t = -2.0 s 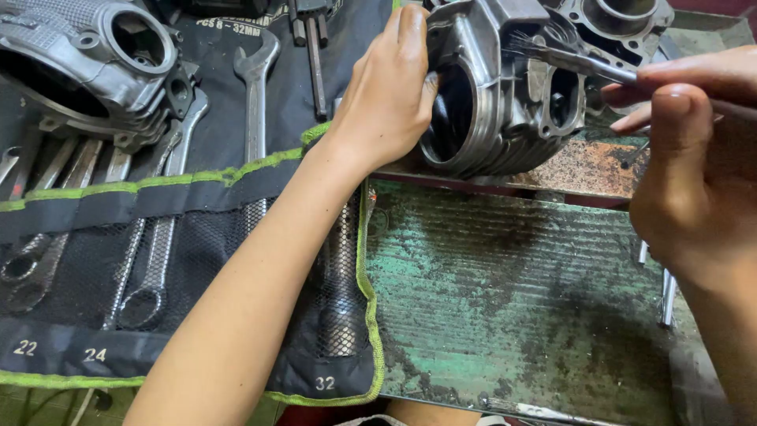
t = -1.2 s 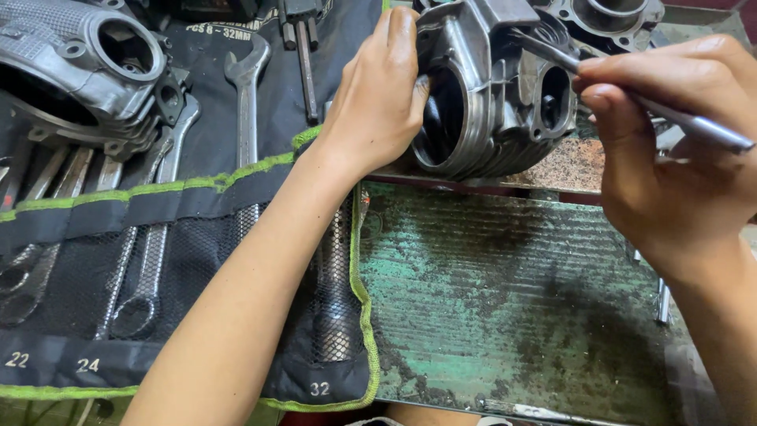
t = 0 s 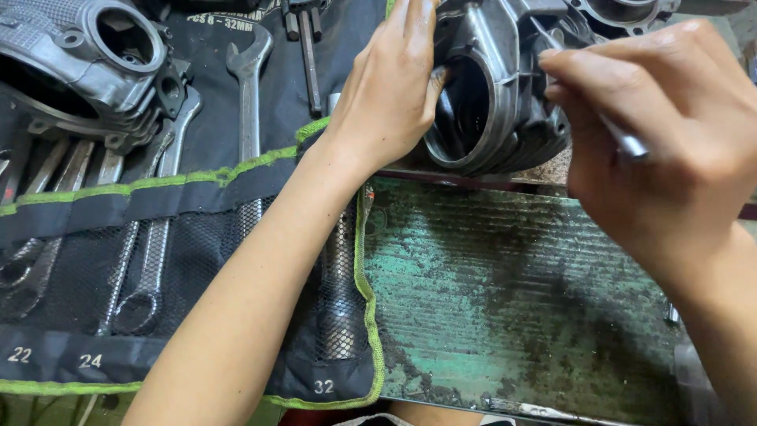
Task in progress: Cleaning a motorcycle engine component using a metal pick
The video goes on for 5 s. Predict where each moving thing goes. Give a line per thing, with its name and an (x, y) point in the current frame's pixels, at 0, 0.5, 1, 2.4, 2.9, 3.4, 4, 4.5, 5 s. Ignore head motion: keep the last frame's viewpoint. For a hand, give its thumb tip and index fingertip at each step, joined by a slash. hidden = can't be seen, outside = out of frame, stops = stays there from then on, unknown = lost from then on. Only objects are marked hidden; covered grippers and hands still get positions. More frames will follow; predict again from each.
dark oily cylinder head with stud: (503, 85) (505, 85) (502, 84) (508, 88) (507, 90) (509, 90) (507, 93) (508, 94) (513, 97)
thin silver-handled brush: (585, 92) (596, 90) (587, 97) (653, 85) (659, 87) (663, 90) (665, 109) (637, 115) (654, 108)
left hand: (441, 70)/outside (438, 70)/outside (438, 74)/(441, 2) (436, 75)/(445, 13) (436, 76)/(449, 16) (434, 76)/(448, 23) (431, 76)/(450, 25) (436, 77)/(451, 26) (440, 85)/(460, 28)
right hand: (559, 62)/(549, 57) (572, 56)/(552, 56) (578, 71)/(549, 65) (615, 48)/(599, 51) (605, 69)/(596, 59) (612, 76)/(602, 63) (617, 102)/(610, 76) (586, 97)/(583, 81) (604, 90)/(589, 76)

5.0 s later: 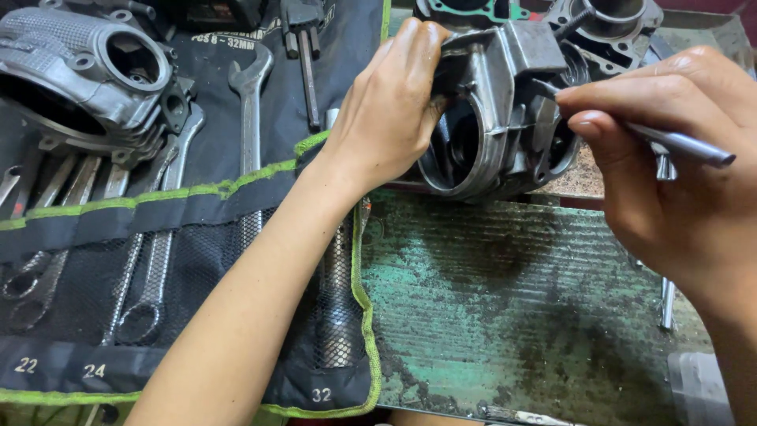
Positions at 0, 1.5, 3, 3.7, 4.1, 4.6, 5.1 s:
thin silver-handled brush: (627, 124) (665, 153) (647, 150) (658, 156) (668, 162) (658, 170) (653, 155)
right hand: (579, 108)/(566, 94) (621, 138)/(605, 130) (689, 166)/(626, 151) (659, 154)/(629, 137) (651, 177)/(629, 142) (643, 183)/(616, 153) (621, 156)/(606, 129)

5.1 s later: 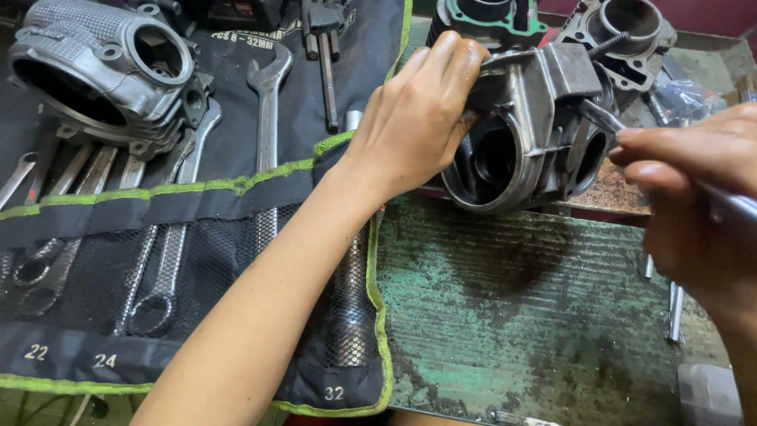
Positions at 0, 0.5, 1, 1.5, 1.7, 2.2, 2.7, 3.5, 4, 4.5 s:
thin silver-handled brush: (677, 169) (669, 186) (675, 148) (659, 166) (680, 156) (645, 179) (674, 172) (696, 158) (696, 188) (693, 214)
right hand: (645, 168)/(629, 142) (628, 190)/(606, 143) (730, 173)/(678, 147) (623, 156)/(609, 125) (657, 157)/(638, 128) (613, 170)/(595, 139) (628, 156)/(613, 133) outside/(685, 155) (691, 197)/(653, 165) (651, 193)/(633, 164)

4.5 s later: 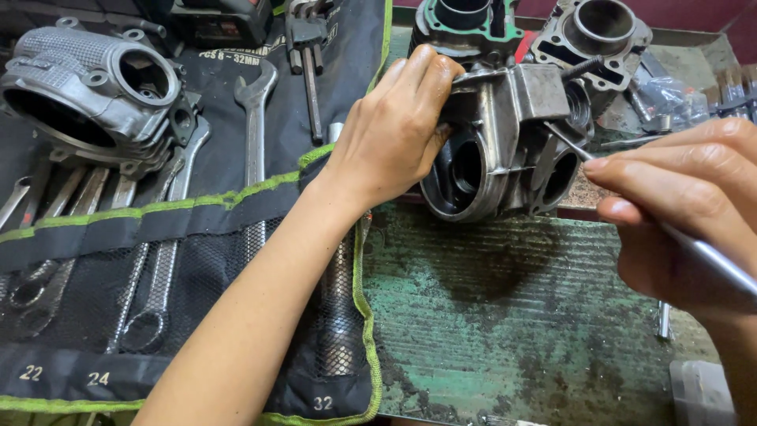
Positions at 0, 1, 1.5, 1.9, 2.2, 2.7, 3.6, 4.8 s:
thin silver-handled brush: (651, 213) (648, 221) (620, 212) (611, 201) (637, 181) (674, 157) (578, 164) (634, 202)
right hand: (609, 194)/(593, 165) (608, 218)/(585, 170) (597, 192)/(569, 171) (582, 187)/(566, 156) (595, 163)/(569, 142) (616, 144)/(593, 135) (569, 208)/(576, 162) (588, 177)/(568, 164)

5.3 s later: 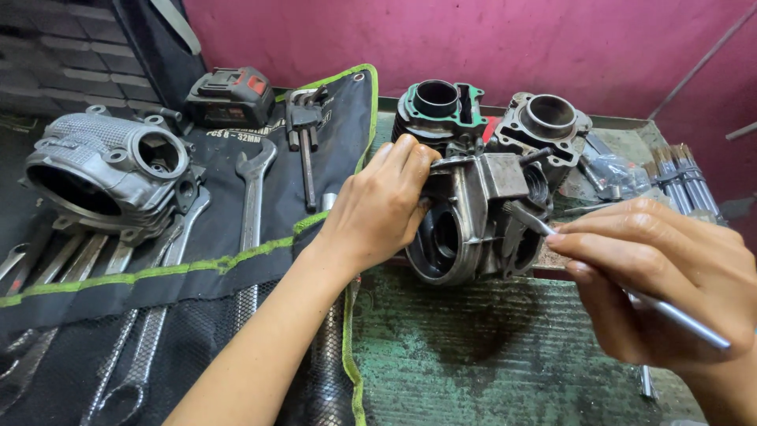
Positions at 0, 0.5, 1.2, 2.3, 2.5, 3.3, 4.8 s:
thin silver-handled brush: (615, 277) (602, 268) (605, 232) (594, 284) (607, 272) (597, 239) (615, 274)
right hand: (574, 255)/(553, 242) (560, 241)/(547, 233) (560, 219)/(542, 220) (561, 258)/(542, 248) (566, 248)/(547, 238) (549, 223)/(532, 216) (574, 250)/(555, 237)

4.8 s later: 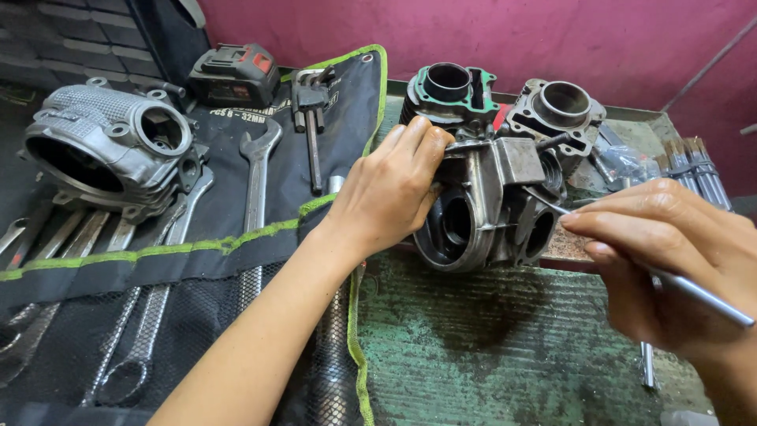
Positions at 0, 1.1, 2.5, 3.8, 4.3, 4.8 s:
thin silver-handled brush: (636, 260) (630, 257) (623, 229) (611, 185) (601, 235) (637, 213)
left hand: (418, 186)/(443, 146) (416, 175)/(442, 148) (413, 173)/(435, 140) (411, 172)/(438, 141) (417, 176)/(442, 144) (415, 177)/(443, 145)
right hand: (594, 236)/(574, 222) (581, 244)/(564, 220) (575, 215)/(566, 192) (558, 174)/(542, 177) (557, 213)/(536, 200) (584, 191)/(560, 196)

